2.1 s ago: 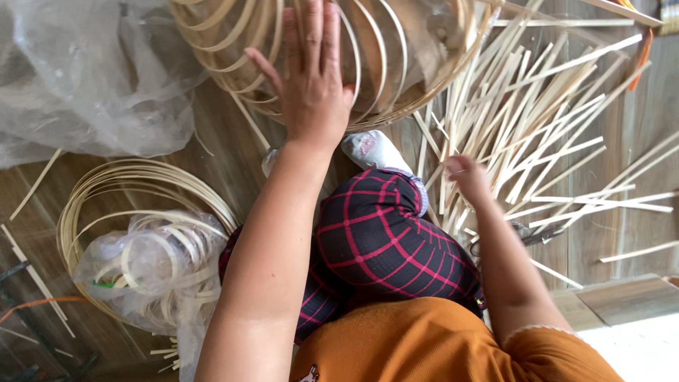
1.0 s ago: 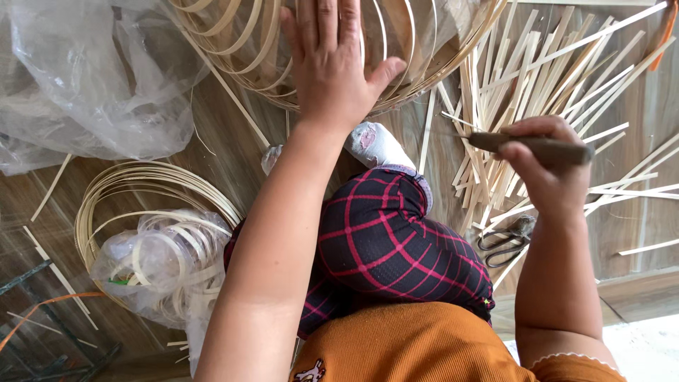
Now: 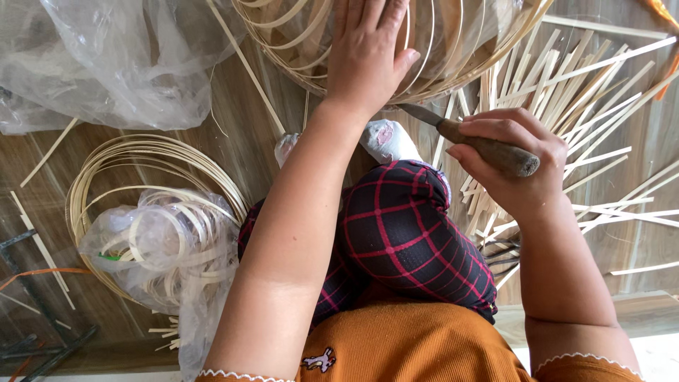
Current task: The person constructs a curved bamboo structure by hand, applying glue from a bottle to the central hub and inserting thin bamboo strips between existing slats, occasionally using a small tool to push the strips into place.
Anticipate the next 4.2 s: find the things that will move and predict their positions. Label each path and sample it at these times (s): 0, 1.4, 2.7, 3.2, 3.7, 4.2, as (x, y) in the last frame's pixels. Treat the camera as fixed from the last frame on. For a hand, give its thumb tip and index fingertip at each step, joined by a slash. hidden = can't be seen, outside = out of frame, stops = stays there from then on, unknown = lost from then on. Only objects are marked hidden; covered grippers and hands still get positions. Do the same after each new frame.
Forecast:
round bamboo slat frame: (387, 16) outside outside outside outside outside
wooden-handled knife: (472, 141) (451, 79) (498, 110) (582, 120) (529, 109) (509, 111)
left hand: (416, 48)/outside (489, 50)/(510, 45) (550, 111)/(559, 83) (467, 62)/(473, 25) (457, 59)/(468, 23) (469, 59)/(479, 19)
right hand: (453, 150)/(466, 129) (438, 102)/(442, 86) (453, 109)/(450, 89) (552, 113)/(547, 108) (495, 101)/(502, 92) (471, 105)/(481, 97)

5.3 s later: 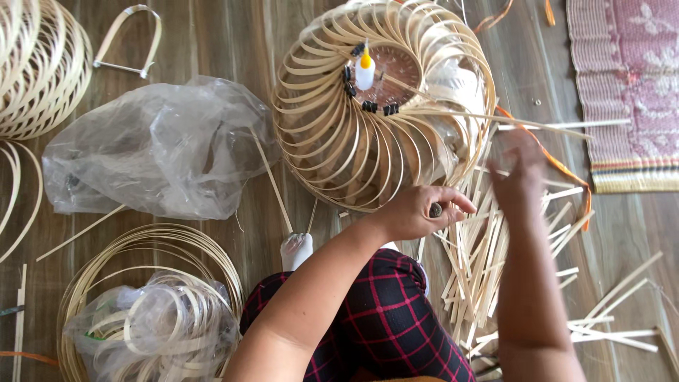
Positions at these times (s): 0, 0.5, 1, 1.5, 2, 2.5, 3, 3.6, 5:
round bamboo slat frame: (384, 104) (384, 104) (384, 104) (384, 104) (384, 104) (384, 104) (384, 104) (381, 138) (386, 96)
wooden-handled knife: (435, 210) (444, 209) (425, 195) (415, 191) (438, 215) (435, 219) (495, 205) (462, 240) (451, 271)
left hand: (462, 216)/(472, 209) (466, 221)/(475, 212) (451, 187)/(459, 180) (444, 176)/(450, 173) (469, 205)/(476, 198) (472, 210)/(478, 201) (479, 217)/(480, 185) (396, 222)/(412, 210) (387, 189)/(370, 150)
right hand: (487, 161)/(506, 147) (479, 195)/(479, 190) (450, 197)/(447, 196) (441, 198)/(446, 195) (462, 193)/(451, 188) (451, 195)/(451, 189) (474, 201)/(475, 196) (449, 239)/(454, 235) (488, 152)/(475, 155)

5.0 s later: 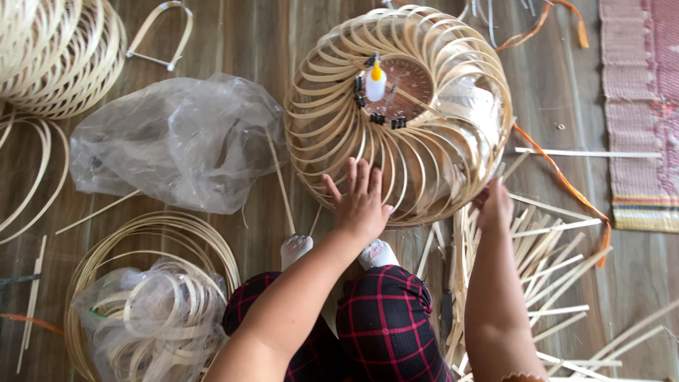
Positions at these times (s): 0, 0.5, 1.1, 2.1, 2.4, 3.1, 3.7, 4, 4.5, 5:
round bamboo slat frame: (398, 115) (381, 115) (372, 130) (369, 144) (370, 143) (367, 141) (372, 139) (370, 141) (374, 133) (377, 133)
thin bamboo strip: hidden hidden hidden hidden hidden hidden hidden hidden (513, 266) (552, 244)
left hand: (389, 207)/(376, 167) (345, 178)/(327, 156) (337, 162)/(310, 133) (318, 145)/(304, 123) (319, 145)/(305, 122) (317, 142)/(306, 120) (320, 141)/(307, 120) (319, 143)/(307, 121) (318, 143)/(305, 121) (326, 142)/(310, 118)
right hand: (499, 178)/(485, 180) (429, 215)/(420, 223) (464, 198)/(457, 195) (468, 237)/(480, 227) (483, 234)/(497, 222) (573, 208)/(574, 205) (468, 220)/(466, 220) (490, 237)/(501, 233) (506, 255)/(508, 249) (539, 267)/(541, 262)

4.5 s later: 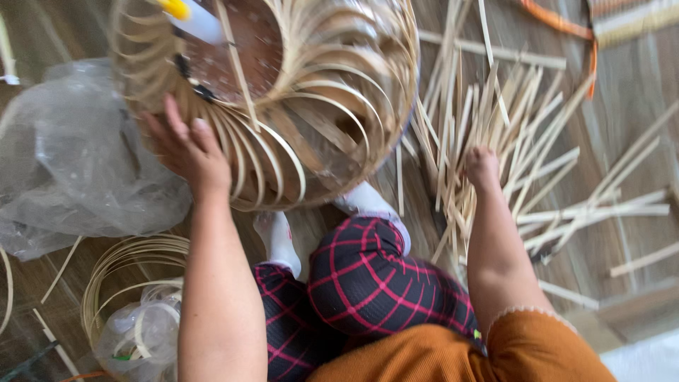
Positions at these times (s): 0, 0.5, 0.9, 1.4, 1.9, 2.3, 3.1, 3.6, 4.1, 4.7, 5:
round bamboo slat frame: (265, 74) (273, 70) (281, 68) stops
thin bamboo strip: (483, 154) (514, 120) (399, 132) (357, 190) (379, 198) (384, 195) (387, 195) (361, 174) (296, 139) hidden hidden
thin bamboo strip: hidden hidden hidden hidden (365, 133) (378, 136) (369, 145) (369, 148) (369, 150) (335, 140) (336, 138)
left hand: (198, 122)/(168, 100) (207, 116)/(169, 95) (309, 120)/(289, 61) (330, 130)/(343, 115) (343, 124)/(350, 102) (353, 131)/(364, 115) (334, 114)/(335, 110) (265, 109)/(268, 102) (255, 143)/(244, 130) (292, 155)/(261, 128) (295, 145)/(264, 113)
right hand: (472, 145)/(473, 137) (505, 151)/(507, 144) (413, 180)/(405, 170) (404, 170)/(399, 148) (367, 147)/(364, 122) (387, 130)/(378, 138) (370, 164)/(371, 155) (412, 143)/(409, 128) (338, 149)/(322, 134) (313, 135)/(288, 124) (312, 135)/(287, 122)

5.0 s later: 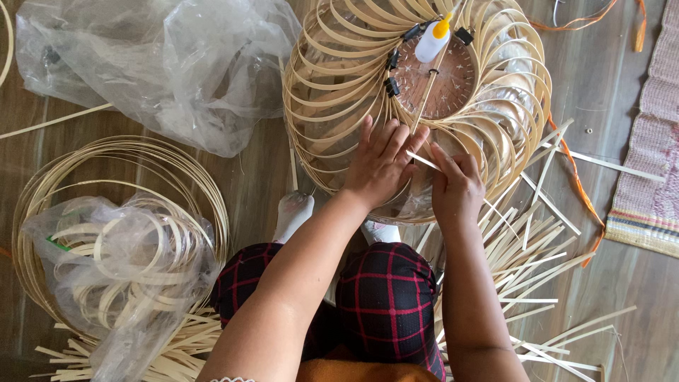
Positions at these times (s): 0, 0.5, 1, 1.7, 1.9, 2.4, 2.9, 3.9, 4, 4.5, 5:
thin bamboo strip: hidden hidden hidden (451, 180) (451, 178) (445, 173) (444, 173) (436, 160) (437, 160) (467, 214) (470, 208)
thin bamboo strip: (465, 186) (473, 175) (462, 166) (511, 207) (510, 207) (497, 199) (500, 195) (486, 195) (489, 197) stops
right hand: (442, 169)/(436, 148) (419, 133)/(433, 107) (430, 129)/(434, 127) (477, 167)/(471, 156) (474, 167)/(470, 156) (461, 161)/(459, 151) (461, 157)/(456, 148) (446, 148)/(443, 139) (449, 151)/(450, 143) (544, 264)/(547, 250) (468, 250)/(469, 249)

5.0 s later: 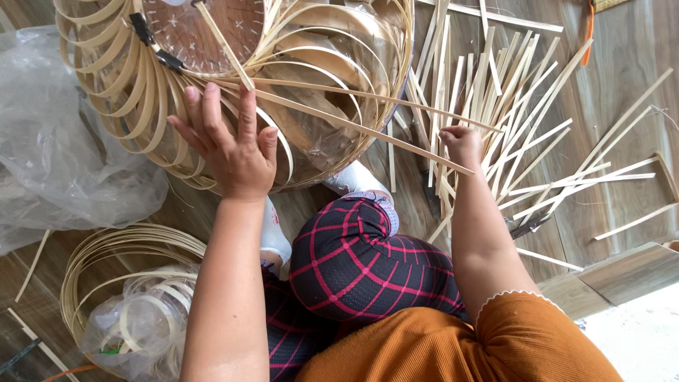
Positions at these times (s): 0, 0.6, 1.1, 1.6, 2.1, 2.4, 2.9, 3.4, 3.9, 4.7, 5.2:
thin bamboo strip: (361, 128) (363, 132) (364, 132) (363, 136) (369, 146) (360, 143) (346, 134) (326, 129) (321, 138) (312, 130) (323, 128)
thin bamboo strip: hidden hidden hidden hidden hidden (515, 115) (477, 82) (378, 85) (365, 88) (347, 102) (331, 104)
left hand: (273, 129)/(248, 85) (272, 130)/(249, 86) (271, 127)/(254, 92) (274, 123)/(248, 88) (271, 126)/(245, 90) (268, 124)/(239, 88) (269, 122)/(241, 86) (269, 122)/(238, 86) (270, 122)/(232, 93) (271, 120)/(230, 87) (272, 117)/(231, 83)
right hand: (441, 133)/(442, 130) (447, 139)/(448, 134) (458, 130)/(462, 116) (446, 131)/(457, 127) (461, 121)/(466, 122) (502, 112)/(517, 106) (427, 62)/(417, 50) (316, 73)/(300, 66) (309, 77)/(290, 69) (299, 80)/(279, 75) (272, 88)/(274, 88)

